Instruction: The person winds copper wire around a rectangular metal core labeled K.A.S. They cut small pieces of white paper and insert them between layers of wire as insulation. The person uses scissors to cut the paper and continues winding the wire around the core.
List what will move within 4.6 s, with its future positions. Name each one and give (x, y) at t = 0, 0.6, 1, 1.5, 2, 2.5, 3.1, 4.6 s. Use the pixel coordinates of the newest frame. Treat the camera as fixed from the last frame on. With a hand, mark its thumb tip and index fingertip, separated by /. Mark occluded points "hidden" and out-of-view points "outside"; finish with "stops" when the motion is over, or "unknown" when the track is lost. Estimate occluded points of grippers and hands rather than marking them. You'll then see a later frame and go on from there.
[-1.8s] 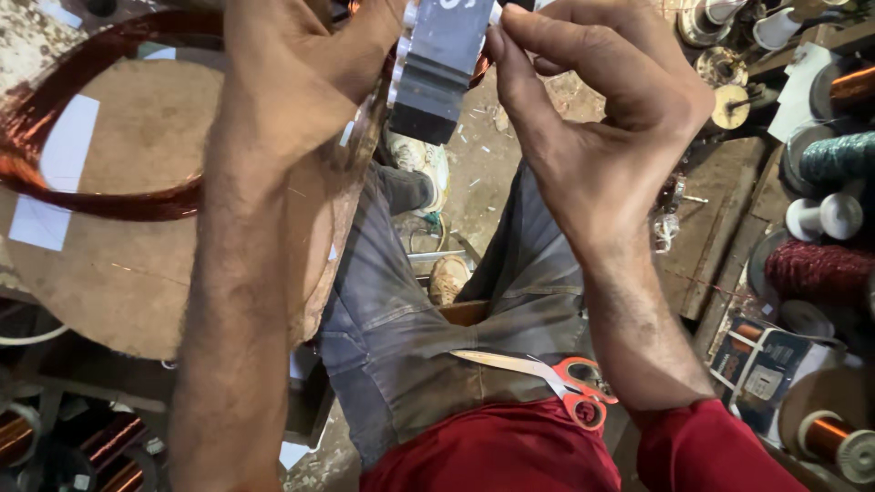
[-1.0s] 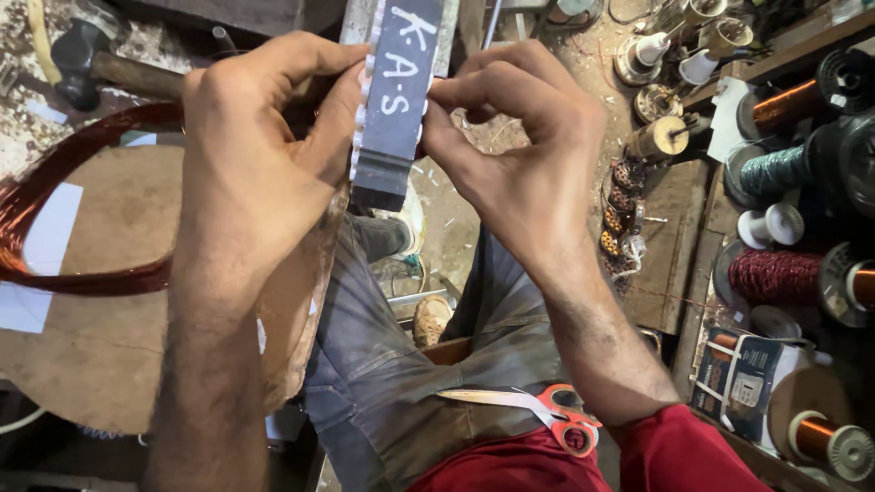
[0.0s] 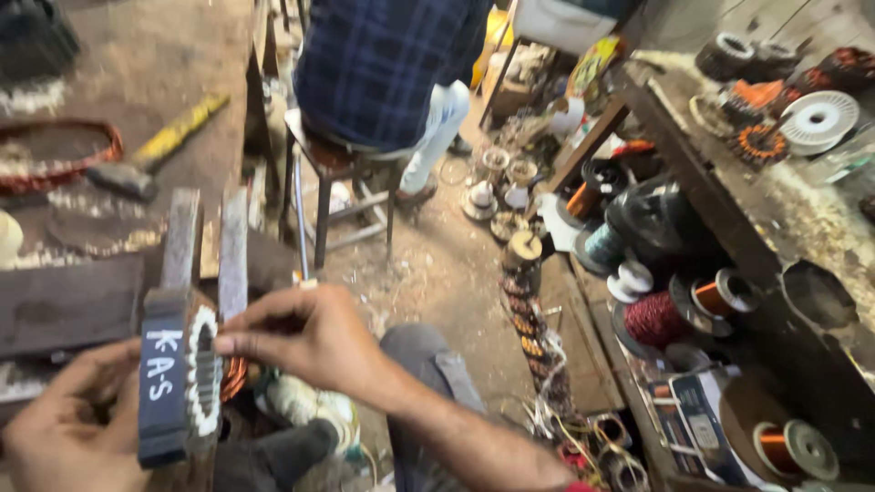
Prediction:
dark metal stator core labeled K.A.S: (178, 376) (178, 376) (178, 376) (175, 463) (195, 396) (160, 308) (167, 221) (107, 377)
metal vise handle: (299, 219) (299, 219) (299, 219) (290, 224) hidden hidden (311, 336) hidden
left hand: (162, 373)/(156, 348) (125, 370)/(128, 344) (102, 414)/(103, 391) outside/(148, 471) (228, 490)/(176, 439) (179, 365)/(186, 365) (97, 251)/(139, 304) (150, 441)/outside
right hand: (232, 344)/(234, 330) (211, 352)/(208, 334) (314, 324)/(308, 300) (326, 186)/(296, 213) (289, 330)/(304, 326) (313, 380)/(306, 364) (295, 381)/(300, 365) (277, 345)/(302, 275)

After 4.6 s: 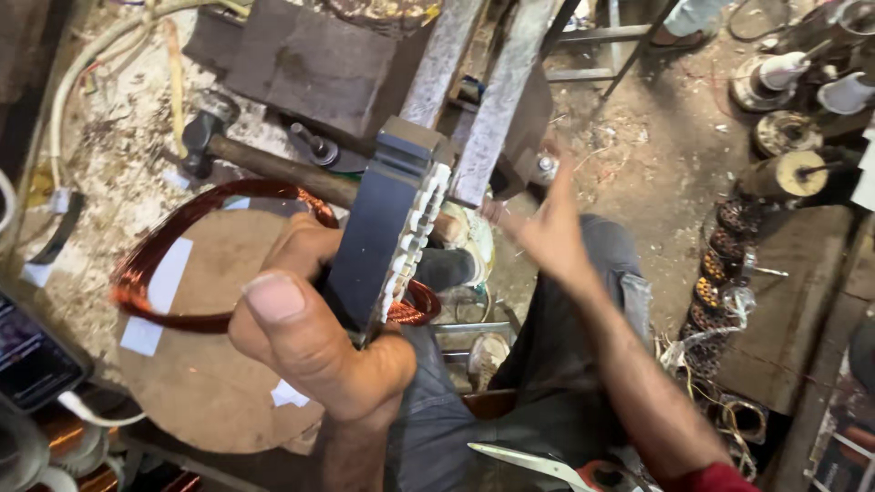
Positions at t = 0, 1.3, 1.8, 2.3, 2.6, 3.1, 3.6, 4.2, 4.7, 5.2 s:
dark metal stator core labeled K.A.S: (387, 230) (492, 236) (530, 293) (432, 208) stops
metal vise handle: hidden (578, 154) (567, 132) (553, 105) (543, 84) stops
left hand: (381, 284)/(283, 277) (455, 254)/(465, 282) (529, 324)/(524, 349) (474, 228)/(428, 127) (420, 205)/(367, 155) (440, 246)/(353, 218) (460, 273)/(381, 291) (444, 280)/(413, 262) (414, 282)/(365, 285) (516, 408)/(514, 362)
right hand: (486, 205)/(548, 140) outside unknown

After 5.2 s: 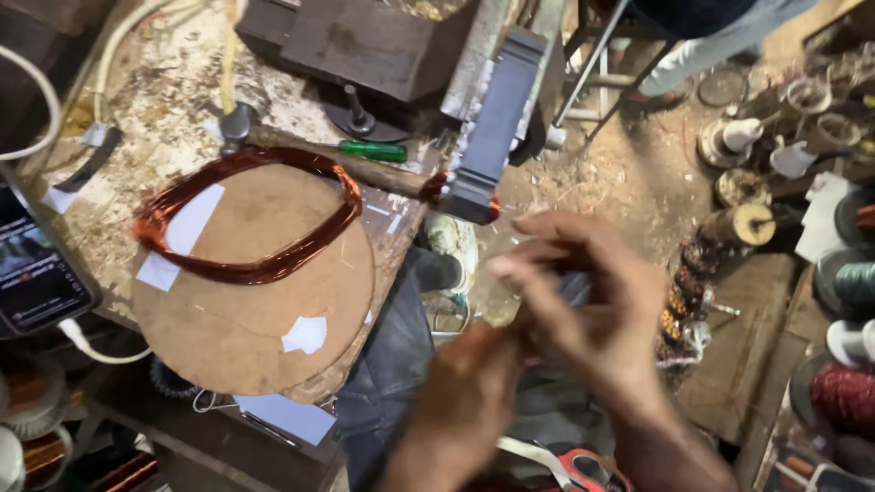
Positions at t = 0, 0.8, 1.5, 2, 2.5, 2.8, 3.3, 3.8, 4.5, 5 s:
left hand: (523, 360)/(526, 317) (485, 277)/(504, 253) (485, 269)/(504, 248) (470, 266)/(477, 235) (489, 268)/(495, 232) (503, 260)/(502, 242) (495, 252)/(498, 233) (496, 265)/(490, 240) (293, 311)/(275, 277) (219, 364)/(194, 334)
right hand: (516, 263)/(540, 230) (518, 280)/(519, 255) (524, 276)/(525, 250) (521, 259)/(525, 240) (541, 231)/(546, 218) (548, 248)/(550, 235) (546, 227)/(549, 212) (541, 227)/(537, 218) (504, 279)/(504, 252) (458, 289)/(452, 261)

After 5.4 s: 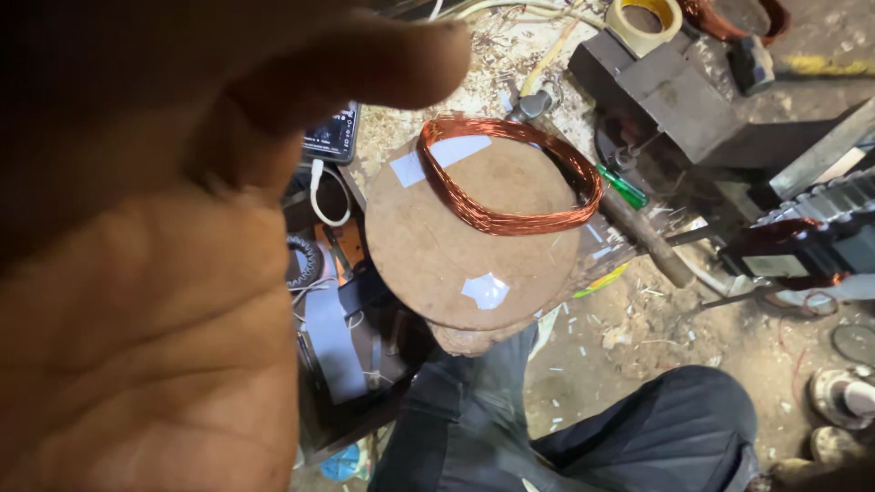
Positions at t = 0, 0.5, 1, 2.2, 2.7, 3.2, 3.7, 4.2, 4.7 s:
copper wire coil: (509, 175) (509, 175) (509, 175) (513, 150) (534, 153) (576, 229) (526, 376) (649, 370) (609, 308)
left hand: (492, 221)/(487, 191) (480, 187)/(472, 161) (481, 166)/(474, 148) (535, 107)/(541, 94) (545, 109)/(553, 96) (577, 212)/(607, 196) (578, 199)/(566, 221) (642, 285)/(614, 265) (561, 298)/(579, 295)
right hand: (677, 296)/(676, 268) (703, 358)/(691, 323) (714, 377)/(687, 338) (622, 186)/(663, 117) (574, 330)/(598, 305) (596, 261)/(635, 210) outside (748, 489)/(708, 471) (728, 314)/(703, 324)

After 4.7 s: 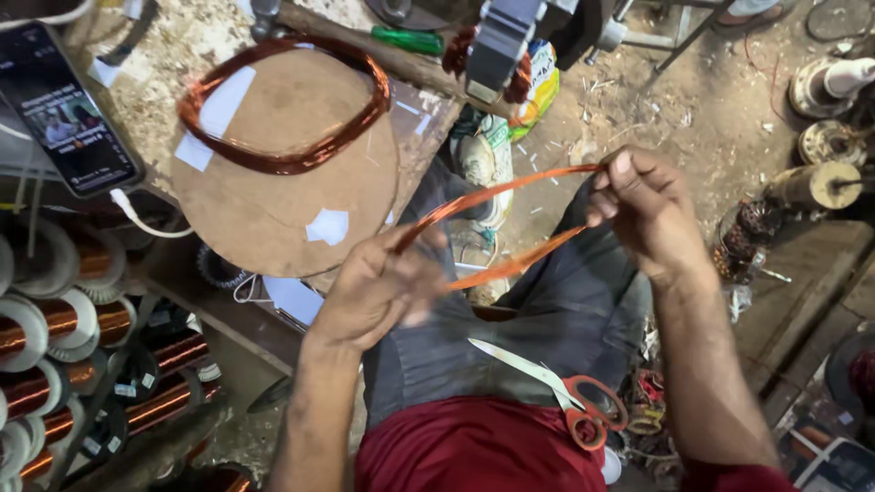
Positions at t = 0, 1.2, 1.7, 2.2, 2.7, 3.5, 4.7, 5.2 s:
copper wire coil: (503, 225) (504, 220) (572, 187) (585, 241) (636, 132) (661, 93) (593, 103) (560, 104)
left hand: (420, 264)/(442, 247) (423, 191)/(440, 225) (450, 176)/(459, 212) (477, 237)/(482, 242) (462, 104)/(479, 77) (481, 92)/(480, 80) (475, 41)/(507, 22) (452, 41)/(486, 26)
right hand: (624, 164)/(606, 187) (698, 148)/(708, 141) (464, 276)/(474, 160) (487, 283)/(515, 232) (527, 154)/(583, 87) (550, 165)/(569, 124) (578, 96)/(594, 64) (569, 101)/(589, 75)

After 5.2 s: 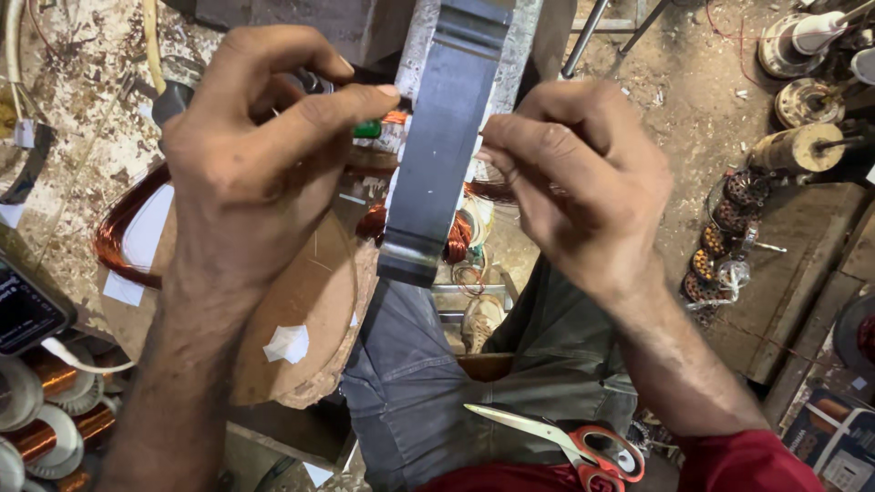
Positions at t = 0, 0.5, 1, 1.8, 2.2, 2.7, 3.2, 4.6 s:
copper wire coil: (485, 153) (488, 161) (517, 160) (513, 176) (498, 182) (514, 165) (485, 164) (412, 235)
left hand: (357, 109)/(381, 96) (365, 96)/(390, 88) (372, 114)/(389, 113) (370, 123)/(372, 115) (363, 136)/(363, 120) (393, 140)/(396, 122) (387, 140)/(387, 117) (344, 265)/(312, 254)
right hand: (497, 143)/(506, 122) (531, 135)/(507, 126) (483, 243)/(517, 172) (615, 264)/(620, 254) (598, 272)/(607, 257) (563, 236)/(583, 189) (546, 197)/(524, 181) (422, 303)/(419, 293)

